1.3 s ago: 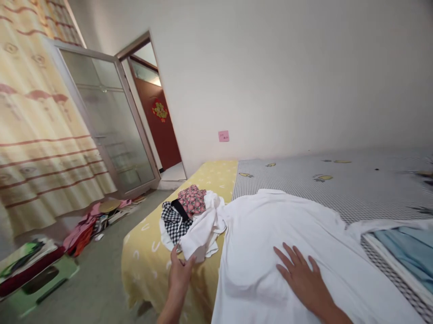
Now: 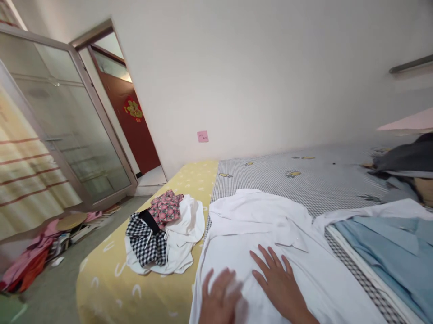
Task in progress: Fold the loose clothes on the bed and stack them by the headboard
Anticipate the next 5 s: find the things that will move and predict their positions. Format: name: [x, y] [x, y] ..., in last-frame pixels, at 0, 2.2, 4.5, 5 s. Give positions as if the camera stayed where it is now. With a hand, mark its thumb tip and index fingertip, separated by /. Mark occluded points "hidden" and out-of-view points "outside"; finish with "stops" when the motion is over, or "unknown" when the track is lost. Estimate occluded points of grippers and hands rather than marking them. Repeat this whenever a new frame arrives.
white long-sleeved shirt: [267, 257] [247, 236] [278, 254] [286, 278]
left hand: [221, 284]/[233, 270] [213, 246]/[215, 232] unknown

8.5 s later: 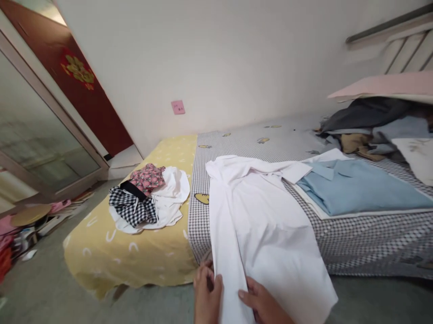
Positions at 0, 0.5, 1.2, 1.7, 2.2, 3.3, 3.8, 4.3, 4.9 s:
white long-sleeved shirt: [257, 225] [250, 209] [243, 192] [242, 188] [242, 188] [250, 193] [247, 189] [242, 184] [237, 182]

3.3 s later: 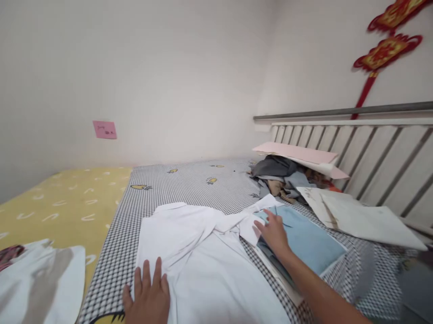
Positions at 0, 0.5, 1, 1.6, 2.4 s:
white long-sleeved shirt: [206, 274] [203, 279] [198, 286] [191, 292] [204, 279]

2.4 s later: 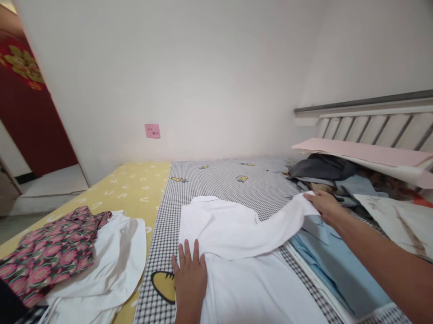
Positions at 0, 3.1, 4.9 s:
white long-sleeved shirt: [237, 265] [224, 274] [226, 266]
left hand: [197, 256]/[195, 241] [194, 278]/[189, 287] [216, 209]/[211, 201]
right hand: [297, 186]/[304, 191] [262, 289]/[249, 275] [277, 271]/[265, 267]

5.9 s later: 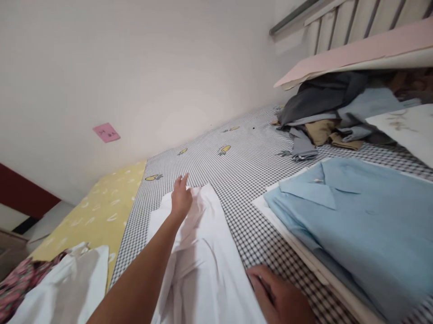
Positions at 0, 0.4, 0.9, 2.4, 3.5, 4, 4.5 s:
white long-sleeved shirt: [200, 257] outside outside outside [189, 321] [194, 309] [194, 287]
left hand: [189, 188]/[188, 173] outside outside outside outside outside outside
right hand: [251, 273]/[244, 276] [271, 293]/[262, 276] outside outside/[226, 285] [205, 268]/[203, 242] [210, 269]/[205, 246] [209, 275]/[209, 245]

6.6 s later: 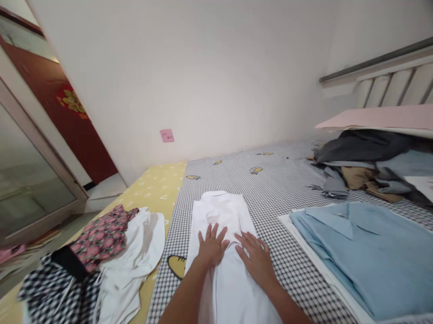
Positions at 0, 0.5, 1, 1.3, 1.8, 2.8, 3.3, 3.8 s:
white long-sleeved shirt: [227, 252] [232, 310] [236, 323] [235, 317] [228, 307] [229, 272] [228, 268] [227, 265]
left hand: [226, 241]/[225, 228] outside outside outside outside [195, 278]/[197, 276] [194, 299]/[186, 278] [165, 319]/[166, 292]
right hand: [237, 245]/[233, 235] outside outside outside outside [269, 259]/[274, 244] [230, 293]/[222, 273] [233, 291]/[226, 270]

